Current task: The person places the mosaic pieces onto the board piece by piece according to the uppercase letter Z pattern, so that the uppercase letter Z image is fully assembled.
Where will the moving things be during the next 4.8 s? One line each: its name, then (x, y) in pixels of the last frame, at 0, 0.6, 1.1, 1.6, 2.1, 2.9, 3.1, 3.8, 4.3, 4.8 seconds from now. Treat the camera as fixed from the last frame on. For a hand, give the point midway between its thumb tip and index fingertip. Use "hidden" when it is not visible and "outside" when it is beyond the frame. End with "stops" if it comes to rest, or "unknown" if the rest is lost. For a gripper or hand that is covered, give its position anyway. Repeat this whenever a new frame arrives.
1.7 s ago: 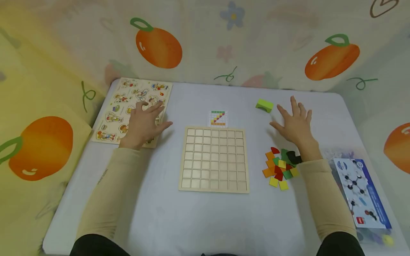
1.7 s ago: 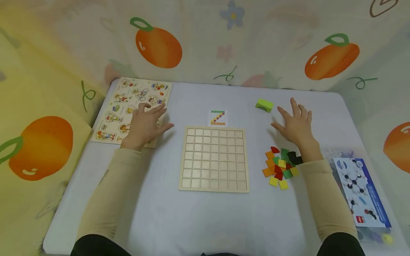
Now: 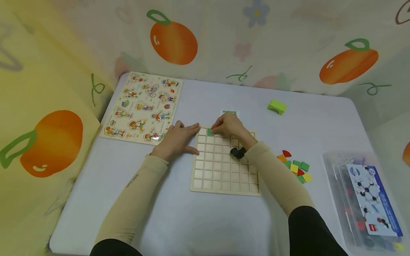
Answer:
green square tile: (305, 166) (304, 166) (303, 166) (292, 150) (222, 133) stops
green square tile: (297, 163) (297, 163) (297, 163) (297, 163) (297, 163) (297, 163) (297, 163) (297, 164) (265, 137) (228, 133)
right hand: (209, 130) (256, 138) (299, 165) (283, 149) (220, 131) (253, 137) (277, 146) (293, 166) (261, 135) (224, 132)

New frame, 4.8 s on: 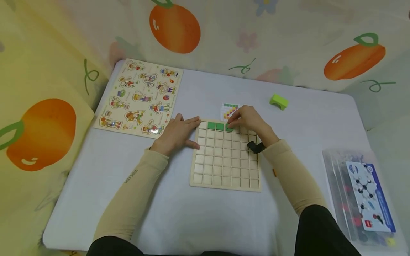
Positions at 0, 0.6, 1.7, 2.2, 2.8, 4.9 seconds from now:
green square tile: hidden hidden (288, 159) (257, 131) (236, 129) (236, 129)
green square tile: (299, 177) (299, 177) (299, 177) hidden hidden (297, 163)
right hand: (224, 126) (244, 129) (285, 159) (256, 130) (234, 127) (290, 162)

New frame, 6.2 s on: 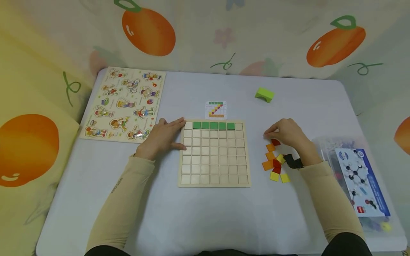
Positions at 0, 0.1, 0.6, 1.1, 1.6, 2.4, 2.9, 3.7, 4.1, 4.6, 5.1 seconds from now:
red quarter-circle tile: (275, 142) (275, 142) (275, 140) (265, 137) (235, 133) (231, 134) stops
red quarter-circle tile: (276, 164) (276, 164) (276, 164) (276, 164) (276, 164) (276, 164) (276, 164) (276, 164) (275, 165) (255, 154) (228, 141)
right hand: (260, 135) (267, 138) (269, 142) (260, 134) (234, 130) (230, 132) (247, 135) (270, 162) (270, 168) (250, 153) (228, 138)

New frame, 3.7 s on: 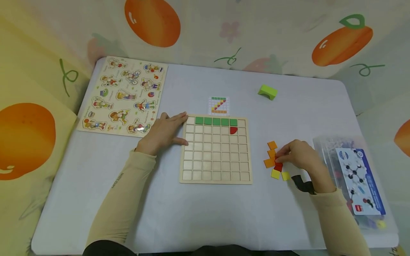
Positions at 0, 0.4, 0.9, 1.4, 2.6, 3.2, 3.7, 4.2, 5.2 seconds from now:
red quarter-circle tile: (279, 164) (277, 162) (258, 152) (231, 138) (225, 130) (225, 130) (225, 130) (217, 139) (216, 139)
right hand: (271, 159) (271, 165) (252, 150) (230, 135) (229, 129) (222, 131) (223, 132) (213, 138) (211, 137)

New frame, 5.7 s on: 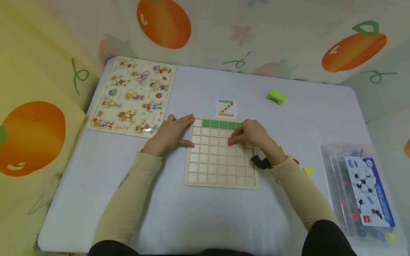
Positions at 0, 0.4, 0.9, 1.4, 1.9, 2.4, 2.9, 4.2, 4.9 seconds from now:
yellow square tile: hidden hidden hidden (288, 161) (284, 157) (239, 136) (232, 134) stops
right hand: (227, 141) (227, 141) (261, 148) (282, 161) (278, 154) (238, 134) (229, 132) (285, 154) (303, 169)

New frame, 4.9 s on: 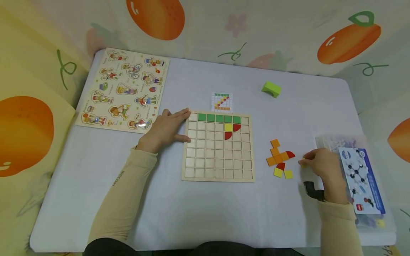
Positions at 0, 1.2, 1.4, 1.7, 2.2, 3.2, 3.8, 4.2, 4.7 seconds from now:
yellow square tile: (303, 164) (219, 135) stops
red quarter-circle tile: (290, 154) (290, 154) (290, 154) (290, 154) (290, 154) (278, 141) (223, 143) (218, 144) (219, 143)
right hand: (299, 161) (213, 132) (212, 133) (224, 127) (268, 137) (272, 140) (222, 142) (218, 142) (235, 139)

